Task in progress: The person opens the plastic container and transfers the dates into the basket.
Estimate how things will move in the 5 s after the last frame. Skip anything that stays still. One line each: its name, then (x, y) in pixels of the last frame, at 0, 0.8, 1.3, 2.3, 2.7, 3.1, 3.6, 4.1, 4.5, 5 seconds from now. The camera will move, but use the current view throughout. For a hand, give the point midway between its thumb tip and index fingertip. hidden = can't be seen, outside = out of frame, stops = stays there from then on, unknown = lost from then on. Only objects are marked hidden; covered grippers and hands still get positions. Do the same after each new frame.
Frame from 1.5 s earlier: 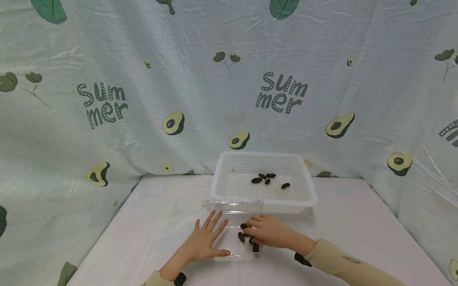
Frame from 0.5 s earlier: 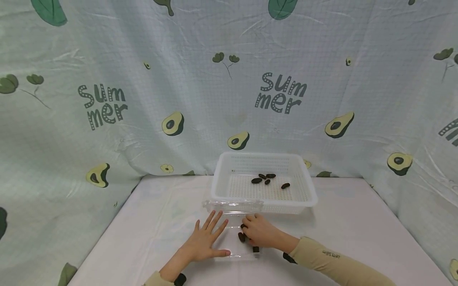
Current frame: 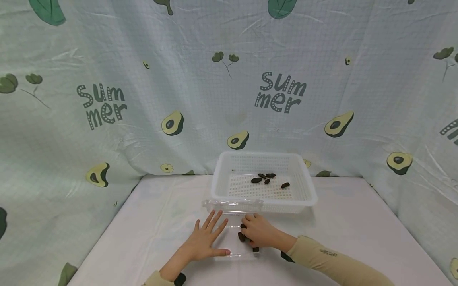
small dark brown date: hidden hidden hidden (268, 229) (279, 210) (285, 184) (281, 167) (278, 157) (278, 157) (277, 198)
right hand: (245, 237) (242, 236) (242, 233) (264, 230) (276, 210) (282, 185) (278, 168) (274, 157) stops

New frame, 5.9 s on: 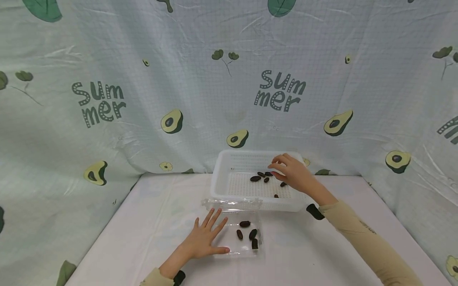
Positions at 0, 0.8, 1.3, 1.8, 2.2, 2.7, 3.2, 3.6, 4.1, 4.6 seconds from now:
right hand: (268, 172) (264, 221) (252, 242) (246, 245) (244, 244) (246, 245) (250, 245) (250, 242) (249, 240) (242, 240)

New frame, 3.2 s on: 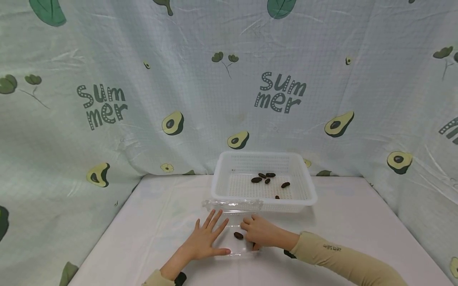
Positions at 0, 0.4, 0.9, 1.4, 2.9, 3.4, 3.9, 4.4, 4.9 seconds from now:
dark brown date: (254, 245) (254, 244) (254, 245) hidden (259, 235) (281, 204) (284, 174) (279, 162) (278, 162)
right hand: (251, 246) (250, 244) (249, 241) (243, 242) (258, 231) (280, 203) (281, 174) (276, 162) (276, 161)

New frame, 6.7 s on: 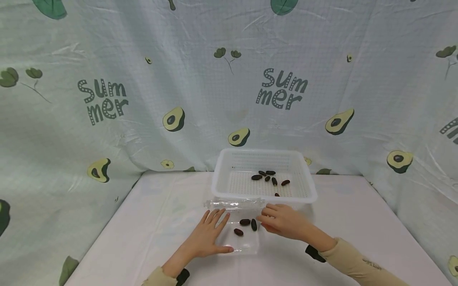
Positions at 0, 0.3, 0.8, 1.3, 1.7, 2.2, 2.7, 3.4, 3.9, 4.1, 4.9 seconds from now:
reddish-brown date: (238, 232) (238, 232) (238, 232) (236, 232) (237, 233) (238, 234) hidden hidden (293, 184) (292, 174) (281, 154)
right hand: (256, 221) (246, 230) (237, 231) (232, 231) (235, 234) (236, 232) (244, 231) (276, 214) (290, 182) (290, 173) (279, 153)

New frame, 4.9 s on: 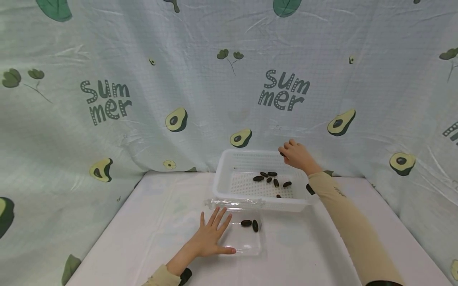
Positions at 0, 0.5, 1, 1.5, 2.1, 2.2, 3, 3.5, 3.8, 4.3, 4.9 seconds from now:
reddish-brown date: (283, 154) (284, 155) (290, 178) stops
right hand: (281, 154) (282, 154) (285, 155) (283, 160) (281, 172) (282, 176) (268, 223) (248, 225) (241, 223) (240, 225) (244, 226)

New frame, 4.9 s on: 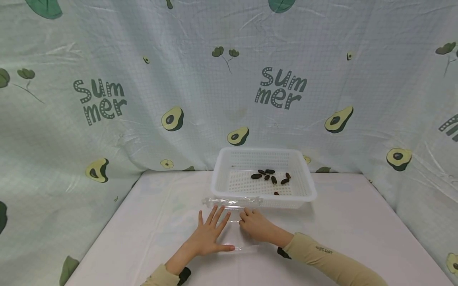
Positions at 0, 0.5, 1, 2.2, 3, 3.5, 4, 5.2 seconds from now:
plump dark brown date: (243, 221) (243, 221) hidden (279, 212) (289, 161) (285, 151) (283, 152) (277, 174)
right hand: (241, 225) (244, 223) (242, 225) (277, 212) (286, 163) (282, 152) (281, 151) (278, 161)

